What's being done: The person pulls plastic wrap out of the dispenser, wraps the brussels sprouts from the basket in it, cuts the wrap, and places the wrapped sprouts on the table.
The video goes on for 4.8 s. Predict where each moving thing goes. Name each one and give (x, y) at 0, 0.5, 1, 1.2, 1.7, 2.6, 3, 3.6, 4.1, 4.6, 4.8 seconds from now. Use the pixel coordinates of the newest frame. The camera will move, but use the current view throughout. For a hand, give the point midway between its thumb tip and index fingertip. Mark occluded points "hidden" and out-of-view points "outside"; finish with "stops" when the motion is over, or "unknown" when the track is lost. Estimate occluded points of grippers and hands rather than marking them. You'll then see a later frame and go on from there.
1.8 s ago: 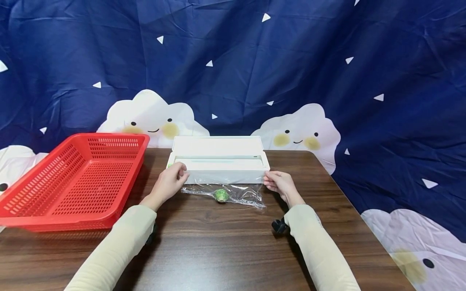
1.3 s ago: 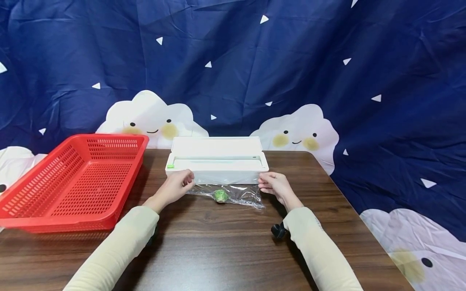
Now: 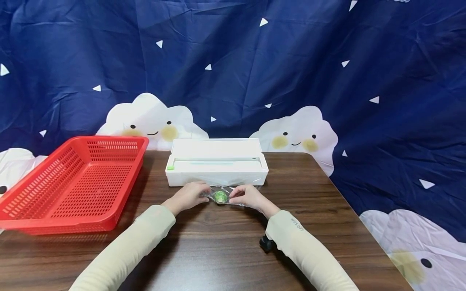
green brussels sprout: (221, 197) (220, 198) (219, 199) (219, 200) (218, 202) (218, 205) (217, 206) (218, 207) stops
clear plastic wrap sheet: (223, 195) (222, 195) (220, 195) (220, 196) (219, 198) (219, 200) (219, 202) (218, 205) stops
left hand: (216, 198) (215, 200) (212, 203) (211, 203) (210, 203) (211, 208) (210, 206) (211, 207) (216, 210) stops
right hand: (235, 200) (236, 203) (237, 201) (237, 201) (236, 202) (236, 206) (236, 203) (235, 207) stops

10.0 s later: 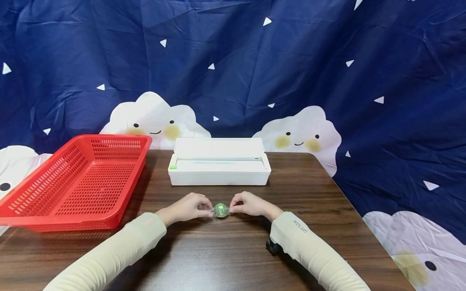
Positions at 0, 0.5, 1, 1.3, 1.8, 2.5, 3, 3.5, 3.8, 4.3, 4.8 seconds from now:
right hand: (236, 211) (236, 211) (235, 212) (236, 213) (235, 213) (233, 213) (233, 213) (233, 215) (234, 216) (235, 217) (234, 220)

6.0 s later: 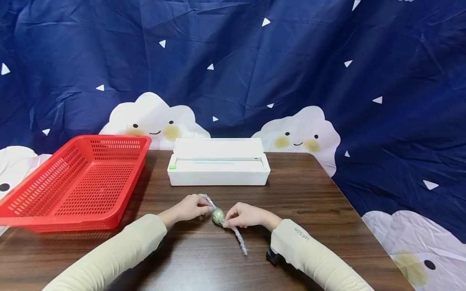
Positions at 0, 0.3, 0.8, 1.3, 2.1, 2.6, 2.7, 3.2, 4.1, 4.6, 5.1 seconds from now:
right hand: (231, 227) (231, 227) (231, 226) (230, 225) (234, 236) (234, 237) (234, 236) (234, 233) (231, 229) (225, 231) (227, 230)

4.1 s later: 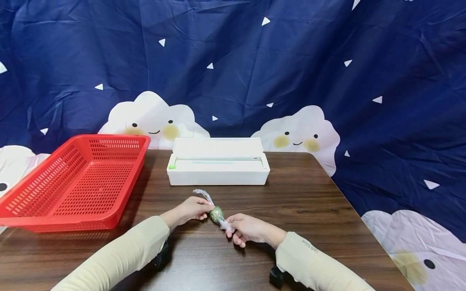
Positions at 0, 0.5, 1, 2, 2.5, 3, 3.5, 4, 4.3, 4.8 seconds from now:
left hand: (219, 209) (219, 209) (220, 209) (220, 210) (220, 210) (219, 199) stops

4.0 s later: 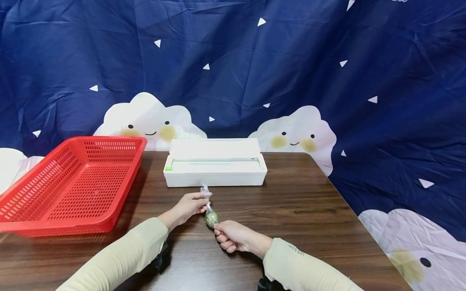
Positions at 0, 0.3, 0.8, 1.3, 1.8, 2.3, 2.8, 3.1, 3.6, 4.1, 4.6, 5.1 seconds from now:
left hand: (215, 198) (215, 199) (216, 200) (218, 199) (217, 209) stops

